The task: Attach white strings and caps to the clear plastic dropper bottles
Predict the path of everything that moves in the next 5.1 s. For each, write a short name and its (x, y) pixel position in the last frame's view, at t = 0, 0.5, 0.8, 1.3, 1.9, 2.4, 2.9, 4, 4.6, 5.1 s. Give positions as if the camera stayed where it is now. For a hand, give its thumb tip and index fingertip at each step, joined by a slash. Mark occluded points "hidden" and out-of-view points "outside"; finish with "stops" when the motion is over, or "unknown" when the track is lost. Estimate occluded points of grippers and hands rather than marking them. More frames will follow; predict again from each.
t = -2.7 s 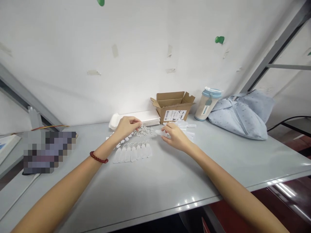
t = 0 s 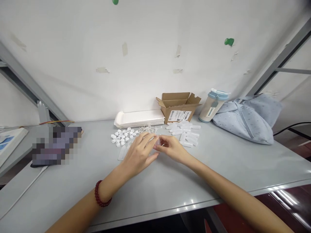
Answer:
clear plastic dropper bottle: hidden hidden hidden hidden hidden (175, 132) (175, 133) (156, 143) stops
thin white string: hidden hidden hidden hidden hidden hidden (156, 127) (151, 136) (150, 137) (149, 139)
left hand: (154, 150)/(161, 138) (159, 149)/(161, 136) (159, 151)/(161, 142) (159, 154)/(160, 144) (160, 150)/(159, 138) (154, 128)/(158, 129) (155, 127)/(157, 130) (150, 140)/(151, 139) (151, 140)/(152, 140) (154, 142)/(153, 141)
right hand: (153, 147)/(154, 146) (158, 144)/(161, 148) (158, 148)/(158, 143) (158, 149)/(158, 147) (161, 144)/(160, 141) (181, 133)/(174, 131) (181, 134)/(173, 131) (156, 147)/(151, 142) (157, 146)/(150, 139) (155, 146)/(152, 141)

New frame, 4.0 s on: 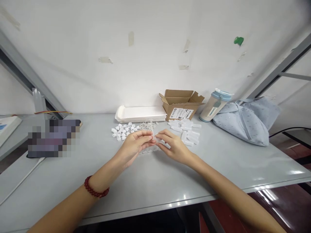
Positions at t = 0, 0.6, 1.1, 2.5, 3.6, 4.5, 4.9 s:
clear plastic dropper bottle: (158, 139) (158, 138) (159, 138) (167, 135) (164, 142) (167, 144) (167, 144)
thin white string: (153, 132) (152, 133) (151, 135) hidden hidden (160, 135) (160, 135)
left hand: (153, 136)/(153, 135) (154, 136)/(155, 137) (157, 138)/(156, 137) (166, 139)/(166, 132) (164, 147)/(165, 139) (150, 128)/(153, 125) (150, 125)/(153, 119)
right hand: (158, 143)/(153, 138) (159, 142)/(153, 135) (158, 142)/(155, 137) (163, 132)/(165, 132) (163, 142)/(162, 141) (189, 146)/(184, 141) (190, 144)/(185, 143)

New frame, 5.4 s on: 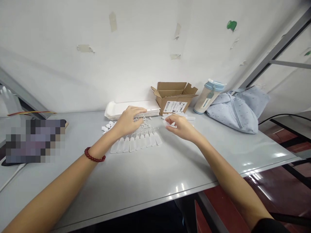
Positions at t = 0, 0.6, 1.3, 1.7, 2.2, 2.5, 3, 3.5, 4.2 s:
clear plastic dropper bottle: (169, 124) (162, 124) (161, 125) (160, 124) (159, 127) (159, 128) (163, 133) (162, 138) (162, 138)
thin white string: (148, 111) (156, 125) (157, 121) (160, 115) (158, 118) hidden hidden hidden hidden
left hand: (141, 118)/(148, 112) (150, 130)/(158, 126) (154, 126)/(158, 124) (156, 126)/(157, 121) (161, 133)/(162, 121) (160, 133)/(162, 123) (165, 140)/(164, 128) (164, 143)/(163, 132) (161, 143)/(160, 134)
right hand: (167, 127)/(165, 124) (163, 127)/(160, 123) (159, 128)/(157, 124) (161, 123)/(158, 120) (160, 126)/(155, 125) (157, 127)/(157, 126) (162, 130)/(160, 134) (162, 135)/(161, 136) (165, 146)/(158, 131)

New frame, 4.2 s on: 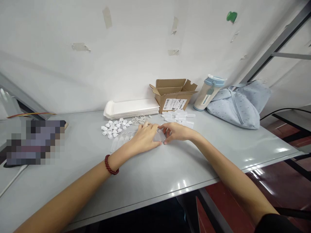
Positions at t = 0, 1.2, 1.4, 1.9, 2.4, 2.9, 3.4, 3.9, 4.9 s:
clear plastic dropper bottle: hidden hidden (169, 119) (168, 120) (166, 120) (163, 123) (161, 122) (153, 127) (151, 129)
thin white string: hidden hidden hidden (150, 114) (142, 105) (141, 107) (140, 118) (148, 129) (145, 125)
left hand: (161, 142)/(160, 132) (147, 118)/(150, 119) (148, 119)/(150, 122) (148, 120)/(150, 123) (135, 111)/(145, 106) (135, 115)/(144, 107) (140, 116)/(139, 115) (146, 126)/(144, 125) (151, 127)/(147, 128)
right hand: (165, 144)/(158, 130) (168, 119)/(168, 115) (171, 121)/(168, 118) (171, 123)/(168, 120) (168, 122)/(165, 118) (164, 125)/(160, 121) (163, 124)/(158, 119) (154, 131)/(149, 126) (154, 132)/(145, 126)

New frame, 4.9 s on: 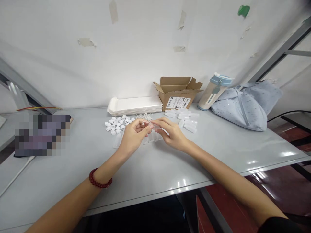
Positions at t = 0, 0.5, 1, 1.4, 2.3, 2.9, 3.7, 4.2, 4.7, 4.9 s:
clear plastic dropper bottle: (154, 126) (157, 125) (168, 127) (169, 131) stops
clear plastic dropper bottle: hidden hidden hidden hidden (182, 123) (181, 123) (161, 123) (149, 140) (147, 137) (146, 137)
thin white string: (148, 122) (154, 116) hidden hidden (164, 125) (164, 125) hidden hidden hidden hidden
thin white string: hidden hidden hidden hidden (143, 116) (144, 111) (138, 123) (138, 127) (141, 130) (141, 130)
left hand: (154, 124)/(150, 125) (159, 132)/(157, 118) (171, 131)/(170, 126) (170, 136)/(168, 132) (143, 119)/(145, 117) (145, 110)/(143, 112) (131, 123)/(134, 125) (134, 127)/(137, 129) (138, 131)/(141, 132) (136, 131)/(140, 132)
right hand: (157, 129)/(149, 123) (157, 123)/(152, 120) (170, 125)/(168, 124) (170, 130)/(166, 129) (179, 124)/(179, 126) (178, 125)/(179, 127) (162, 129)/(163, 131) (150, 144)/(151, 146) stops

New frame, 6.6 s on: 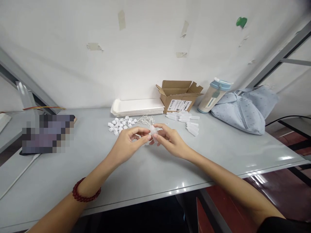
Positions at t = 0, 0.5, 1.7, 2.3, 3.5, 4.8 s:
clear plastic dropper bottle: (153, 131) (153, 136) (125, 170) (119, 165) stops
clear plastic dropper bottle: hidden hidden hidden hidden (173, 120) (157, 130)
thin white string: (150, 128) (151, 124) (127, 153) (122, 150) (119, 151) hidden
left hand: (151, 136)/(151, 134) (153, 141)/(154, 129) (122, 179)/(128, 160) (117, 174)/(124, 155) (136, 124)/(140, 124) (138, 126)/(137, 122)
right hand: (155, 136)/(151, 128) (154, 132)/(148, 131) (166, 127)/(165, 130) (167, 121)/(167, 126) (176, 121)/(170, 119) (158, 132)/(155, 125)

